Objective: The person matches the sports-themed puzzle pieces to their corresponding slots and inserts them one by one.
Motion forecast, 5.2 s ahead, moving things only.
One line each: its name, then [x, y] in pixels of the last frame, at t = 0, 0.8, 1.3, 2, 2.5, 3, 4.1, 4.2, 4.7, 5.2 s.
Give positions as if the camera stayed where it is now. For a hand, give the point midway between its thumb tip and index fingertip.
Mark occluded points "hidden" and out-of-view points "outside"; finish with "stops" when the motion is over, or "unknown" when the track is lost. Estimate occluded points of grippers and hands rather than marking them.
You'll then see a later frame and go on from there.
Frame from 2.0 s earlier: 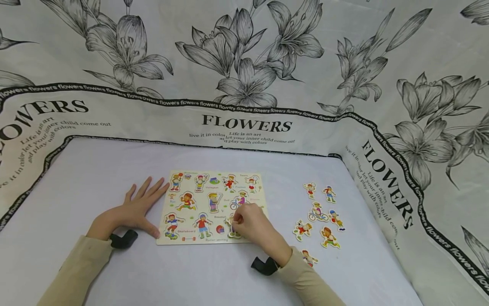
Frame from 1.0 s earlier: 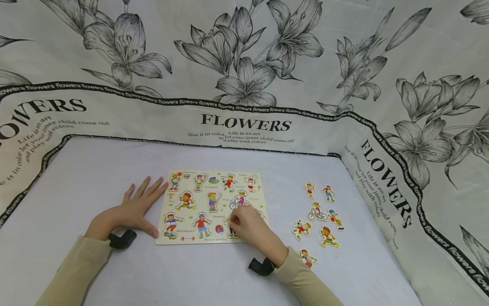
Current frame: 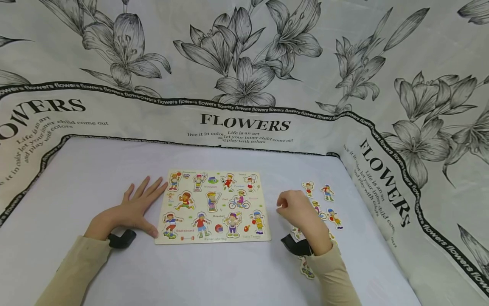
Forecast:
soccer player puzzle piece: [297, 231] [297, 231] [298, 228] [296, 217] [292, 208] [284, 200] [261, 186] [258, 185] [245, 182] [231, 181]
right hand: [285, 208] [311, 220] [309, 221] [306, 215] [299, 205] [291, 197] [269, 184] [266, 183] [253, 179] [241, 180]

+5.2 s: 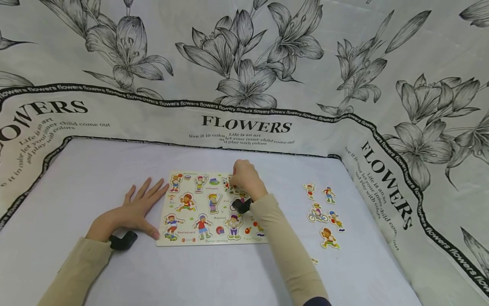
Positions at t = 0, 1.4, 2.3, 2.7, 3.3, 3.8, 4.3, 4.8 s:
right hand: [243, 181] [238, 181] [245, 179] [264, 180] [290, 181] [310, 182] [316, 190] [316, 190]

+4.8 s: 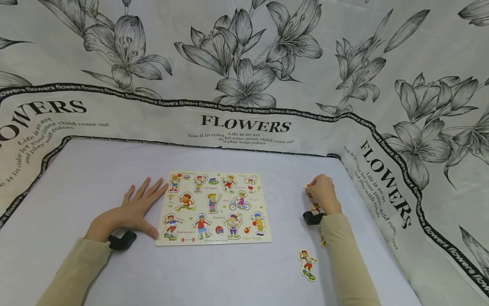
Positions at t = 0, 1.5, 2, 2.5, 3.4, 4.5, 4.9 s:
small tennis player puzzle piece: [308, 190] [292, 185] [282, 182] [270, 181] [251, 182] stops
right hand: [315, 190] [299, 183] [289, 181] [277, 179] [259, 182] stops

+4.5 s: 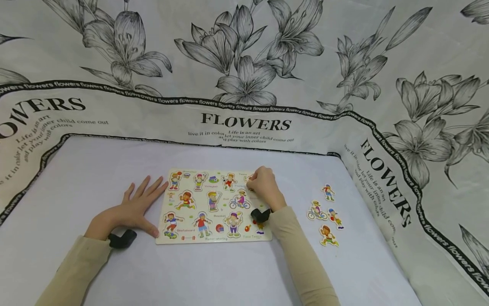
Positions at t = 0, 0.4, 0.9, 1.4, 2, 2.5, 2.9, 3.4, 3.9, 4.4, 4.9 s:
cyclist puzzle piece: [317, 212] [317, 212] [317, 212] [317, 212] [316, 212] [316, 213] [316, 213] [316, 213] [313, 210] [306, 207] [293, 201]
right hand: [259, 184] [261, 182] [278, 185] [302, 195] [322, 210] [321, 212] [322, 212] [321, 213] [319, 210] [311, 207] [299, 201]

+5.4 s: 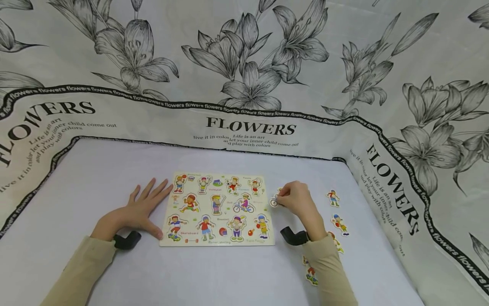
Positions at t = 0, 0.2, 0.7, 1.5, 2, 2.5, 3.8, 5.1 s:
cyclist puzzle piece: [280, 200] [273, 197] [254, 196] [243, 204] stops
right hand: [286, 199] [279, 197] [261, 196] [250, 202] [249, 204] [250, 204] [289, 188] [338, 196]

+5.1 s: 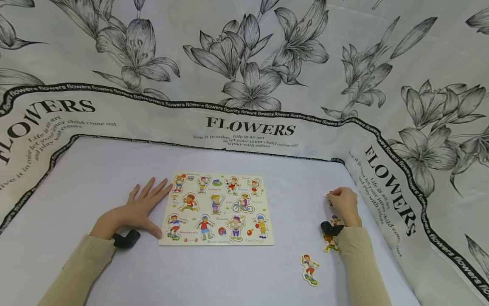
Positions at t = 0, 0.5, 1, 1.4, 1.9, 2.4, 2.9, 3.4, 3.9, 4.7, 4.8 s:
roller skater puzzle piece: [331, 199] [330, 200] [322, 200] [315, 199] [304, 200] [290, 195] [271, 194] [251, 197] [230, 203] [207, 223] [206, 225]
right hand: [337, 196] [335, 197] [328, 197] [322, 197] [310, 195] [294, 191] [276, 190] [256, 194] [235, 201] [214, 220] [213, 221]

